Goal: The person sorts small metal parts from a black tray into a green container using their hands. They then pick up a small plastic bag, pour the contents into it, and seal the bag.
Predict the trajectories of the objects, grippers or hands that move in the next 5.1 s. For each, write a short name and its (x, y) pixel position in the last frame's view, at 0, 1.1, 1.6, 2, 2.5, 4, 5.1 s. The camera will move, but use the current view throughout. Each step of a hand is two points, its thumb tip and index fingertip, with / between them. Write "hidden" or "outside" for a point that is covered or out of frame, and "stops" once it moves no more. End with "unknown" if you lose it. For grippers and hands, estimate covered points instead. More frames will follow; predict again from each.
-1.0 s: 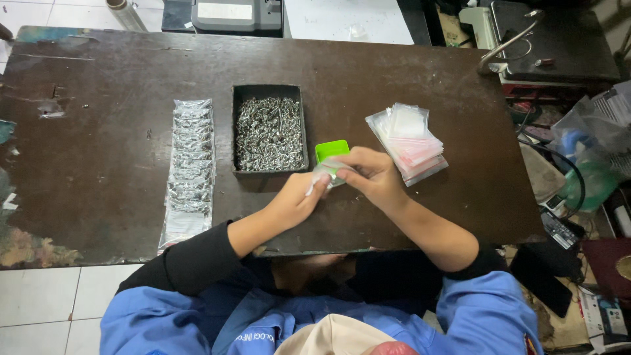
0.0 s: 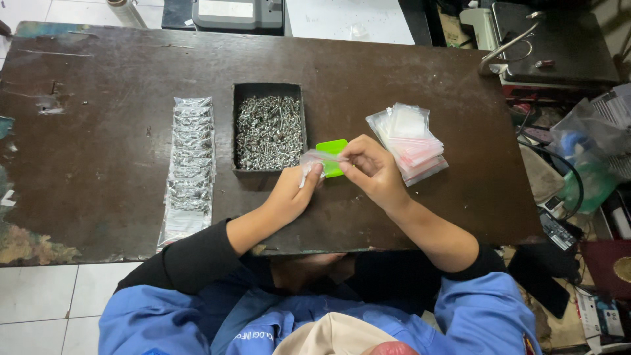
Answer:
small clear zip bag with white label: (321, 165) (325, 168) (329, 175) (331, 179) (334, 183) (349, 139) (366, 158)
left hand: (320, 162)/(313, 190) (327, 168)/(317, 193) (331, 176)/(321, 195) (334, 179)/(324, 198) (338, 184)/(327, 200) (341, 191)/(329, 140) (335, 179)/(322, 140)
right hand: (341, 163)/(342, 158) (339, 167)/(340, 162) (340, 168)/(342, 164) (339, 169)/(340, 165) (341, 169)/(342, 166) (360, 156)/(364, 155) (354, 158)/(361, 157)

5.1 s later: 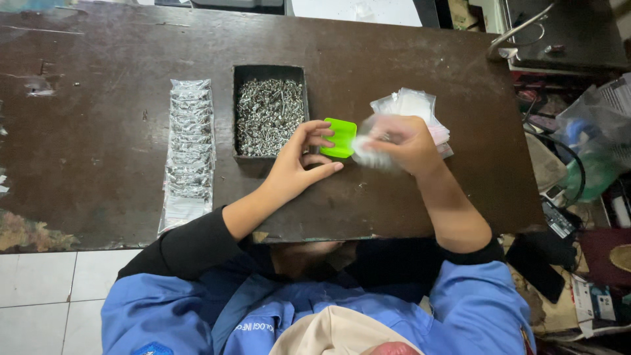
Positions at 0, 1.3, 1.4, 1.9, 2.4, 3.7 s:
small clear zip bag with white label: (373, 146) (336, 133) (333, 133) (324, 147) (264, 187) (184, 226)
left hand: (340, 167)/(328, 126) (334, 152)/(330, 135) (335, 157)/(329, 140) (336, 161)/(325, 148) (263, 191)/(254, 188) (190, 228)/(181, 220)
right hand: (360, 146)/(368, 145) (342, 156)/(346, 148) (342, 157)/(347, 154) (342, 155)/(348, 149) (275, 178)/(272, 167) (190, 210)/(180, 198)

